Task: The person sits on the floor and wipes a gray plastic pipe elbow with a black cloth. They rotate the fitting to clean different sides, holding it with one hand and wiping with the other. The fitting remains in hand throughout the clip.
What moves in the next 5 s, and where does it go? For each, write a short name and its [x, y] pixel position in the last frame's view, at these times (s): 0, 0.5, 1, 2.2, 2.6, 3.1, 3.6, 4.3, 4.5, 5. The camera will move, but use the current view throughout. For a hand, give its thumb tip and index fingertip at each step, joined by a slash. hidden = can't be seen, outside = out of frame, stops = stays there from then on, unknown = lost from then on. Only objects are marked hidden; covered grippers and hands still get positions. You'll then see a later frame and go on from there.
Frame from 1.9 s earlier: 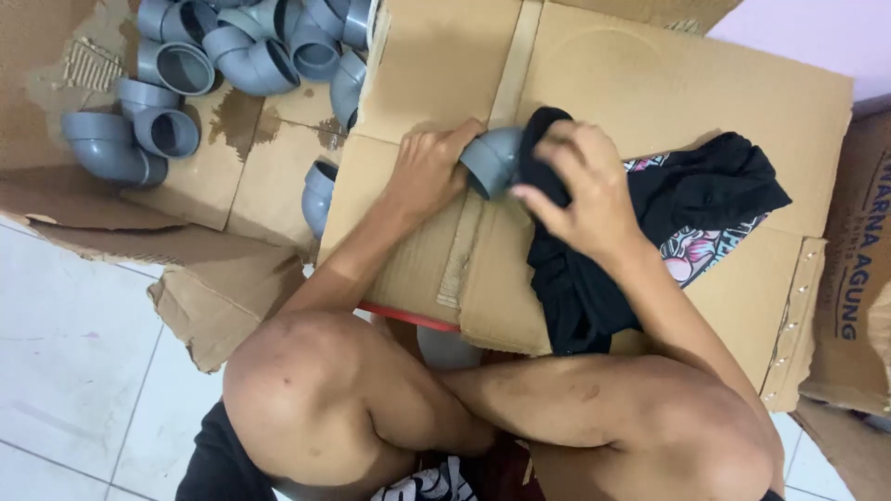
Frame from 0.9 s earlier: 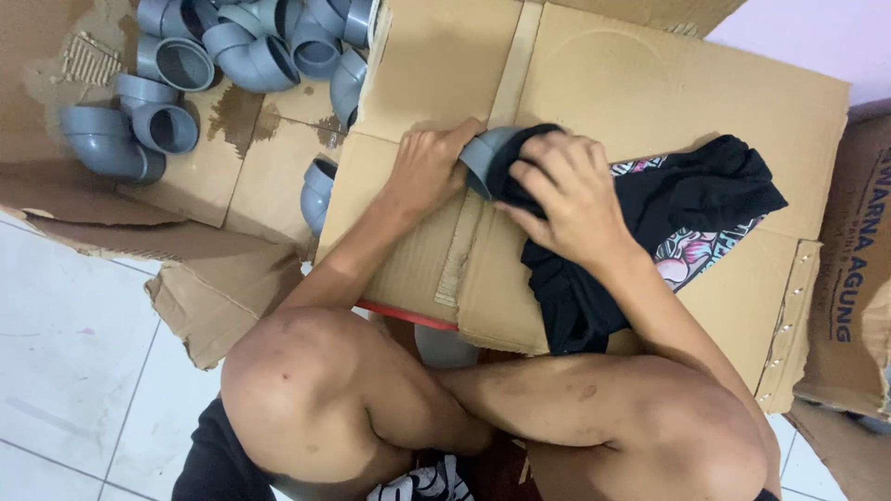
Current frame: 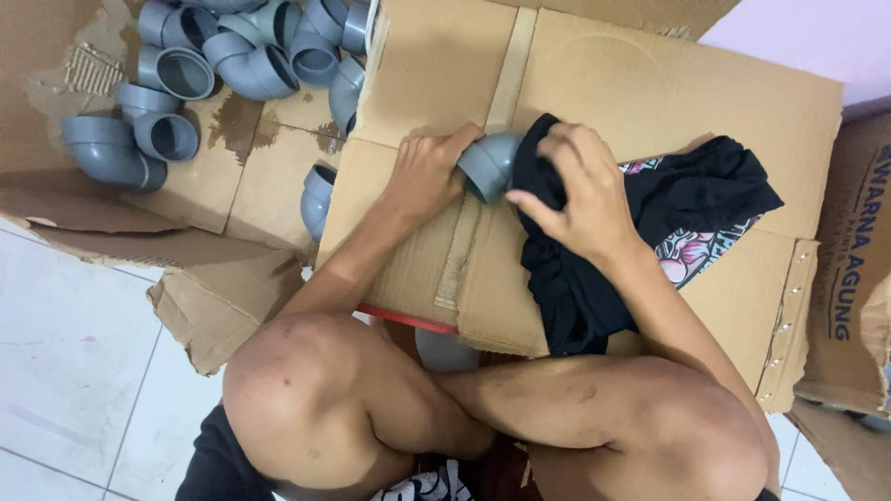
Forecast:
right hand: [507, 190]/[536, 152] [509, 187]/[538, 151] [509, 189]/[535, 154] [503, 195]/[516, 170] [494, 201]/[508, 175] [497, 204]/[510, 179] [499, 205]/[510, 177] [509, 187]/[536, 142] [505, 190]/[533, 151] [508, 189]/[518, 152]

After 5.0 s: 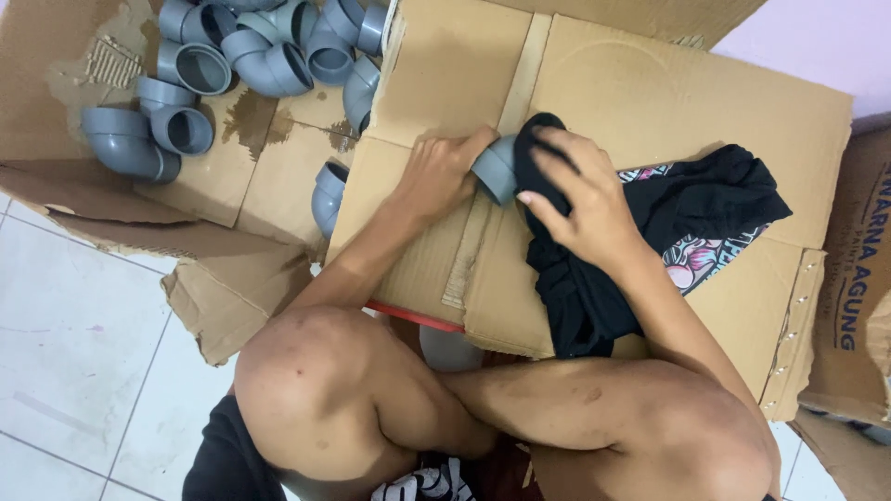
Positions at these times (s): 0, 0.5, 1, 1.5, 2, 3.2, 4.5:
gray plastic pipe elbow: [504, 166] [513, 162] [510, 145] [510, 153] [494, 165] [502, 159] [516, 161]
left hand: [482, 149]/[490, 147] [473, 144]/[494, 138] [501, 160]/[498, 110] [515, 196]/[507, 119] [516, 223]/[510, 141] [512, 166]/[476, 141] [522, 195]/[517, 122]
right hand: [520, 191]/[531, 155] [542, 166]/[566, 142] [531, 180]/[546, 154] [534, 179]/[554, 134] [509, 209]/[498, 192] [541, 177]/[543, 165] [545, 177]/[540, 144]

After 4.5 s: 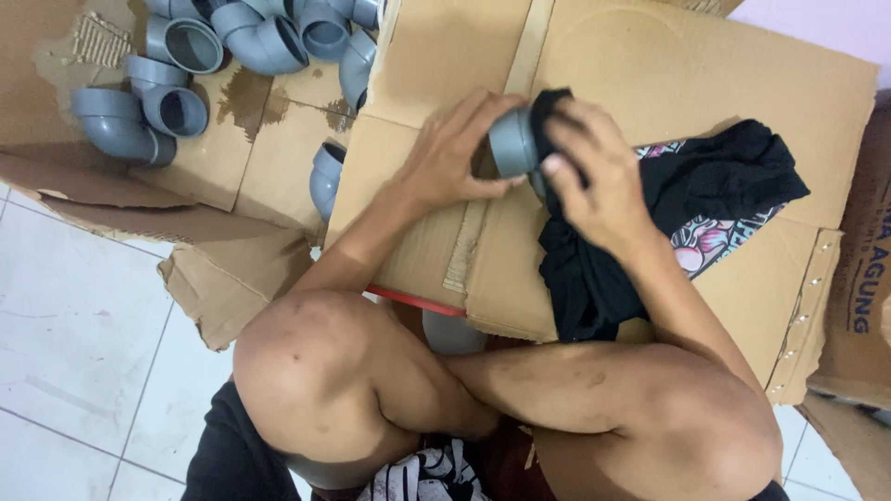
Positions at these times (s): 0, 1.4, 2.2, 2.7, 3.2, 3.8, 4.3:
gray plastic pipe elbow: [521, 142] [518, 127] [522, 129] [526, 120] [500, 145] [524, 129] [495, 113]
black cloth with floral print: [663, 214] [654, 216] [656, 215] [643, 218] [651, 214] [659, 213] [652, 213]
left hand: [526, 178]/[523, 101] [522, 174]/[497, 104] [522, 177]/[499, 110] [501, 145]/[494, 106] [513, 184]/[509, 119] [517, 174]/[499, 102] [511, 156]/[468, 98]
right hand: [551, 159]/[547, 125] [542, 165]/[557, 125] [551, 158]/[559, 128] [494, 221]/[485, 176] [507, 201]/[512, 150] [553, 154]/[564, 102] [514, 194]/[525, 146]

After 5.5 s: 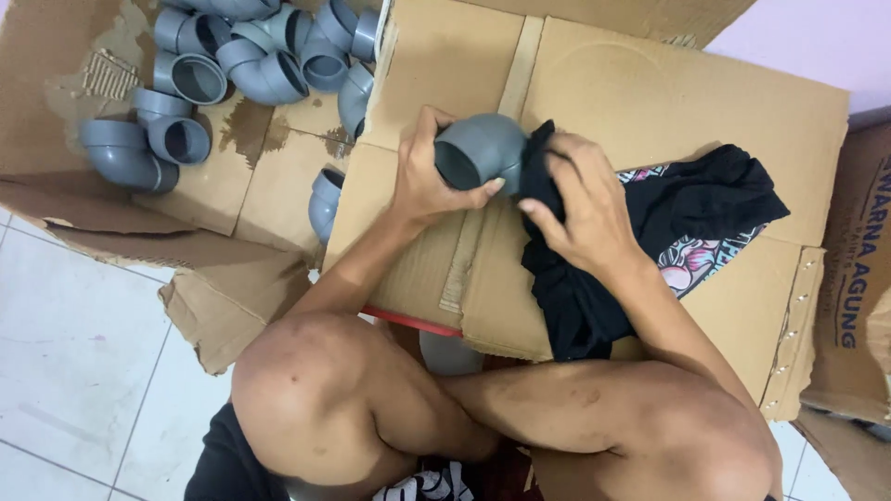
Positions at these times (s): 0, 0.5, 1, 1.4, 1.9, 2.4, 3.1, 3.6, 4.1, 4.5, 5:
gray plastic pipe elbow: [483, 149] [489, 151] [490, 154] [490, 154] [492, 153] [486, 148] [483, 155] [487, 158] [495, 158] [500, 160] [492, 157]
left hand: [498, 188]/[454, 126] [502, 190]/[467, 130] [504, 190]/[465, 132] [507, 193]/[468, 134] [506, 190]/[465, 132] [501, 188]/[467, 129] [503, 195]/[464, 132] [505, 197]/[469, 132] [508, 199]/[471, 136] [512, 200]/[481, 134] [495, 188]/[471, 126]
right hand: [517, 201]/[537, 161] [499, 224]/[514, 184] [538, 183]/[543, 154] [538, 180]/[541, 156] [542, 182]/[551, 154] [513, 201]/[520, 167] [511, 199]/[517, 169] [534, 185]/[536, 158] [547, 177]/[552, 150] [568, 162]/[563, 147] [530, 187]/[551, 150]

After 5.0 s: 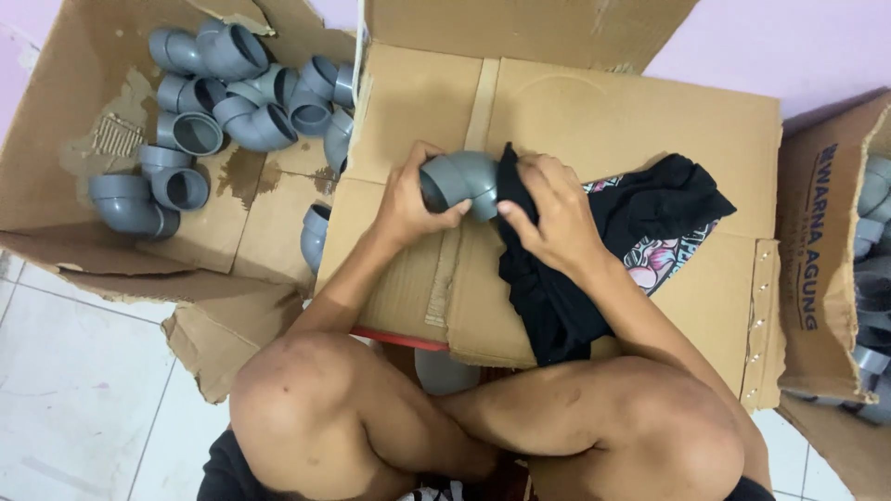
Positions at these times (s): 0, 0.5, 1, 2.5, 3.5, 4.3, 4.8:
gray plastic pipe elbow: [464, 181] [465, 182] [465, 186] [462, 193] [446, 191] [451, 193] [458, 196]
left hand: [468, 208]/[442, 155] [472, 211]/[446, 157] [479, 222]/[460, 161] [470, 224]/[452, 158] [466, 225]/[445, 164] [475, 226]/[445, 170] [473, 229]/[444, 173]
right hand: [498, 204]/[513, 170] [505, 190]/[509, 163] [502, 196]/[510, 171] [493, 212]/[507, 193] [473, 236]/[478, 206] [486, 220]/[490, 189] [497, 208]/[504, 184]

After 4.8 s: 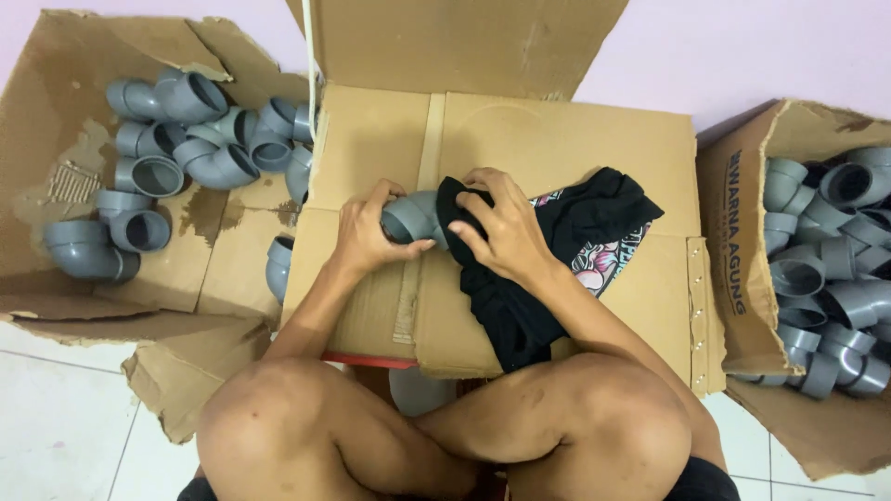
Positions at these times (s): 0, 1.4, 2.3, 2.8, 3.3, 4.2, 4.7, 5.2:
gray plastic pipe elbow: [416, 217] [410, 212] [417, 211] [412, 205] [407, 211] [416, 202] [408, 201] [400, 201]
left hand: [433, 246]/[402, 196] [433, 239]/[406, 193] [431, 233]/[405, 185] [430, 234]/[406, 175] [429, 237]/[415, 176] [431, 231]/[406, 178] [428, 222]/[398, 187] [423, 212]/[388, 194]
right hand: [451, 224]/[457, 202] [431, 252]/[432, 228] [464, 203]/[459, 195] [443, 232]/[441, 198] [435, 240]/[417, 200] [457, 214]/[455, 189] [444, 229]/[442, 198] [435, 251]/[426, 215]

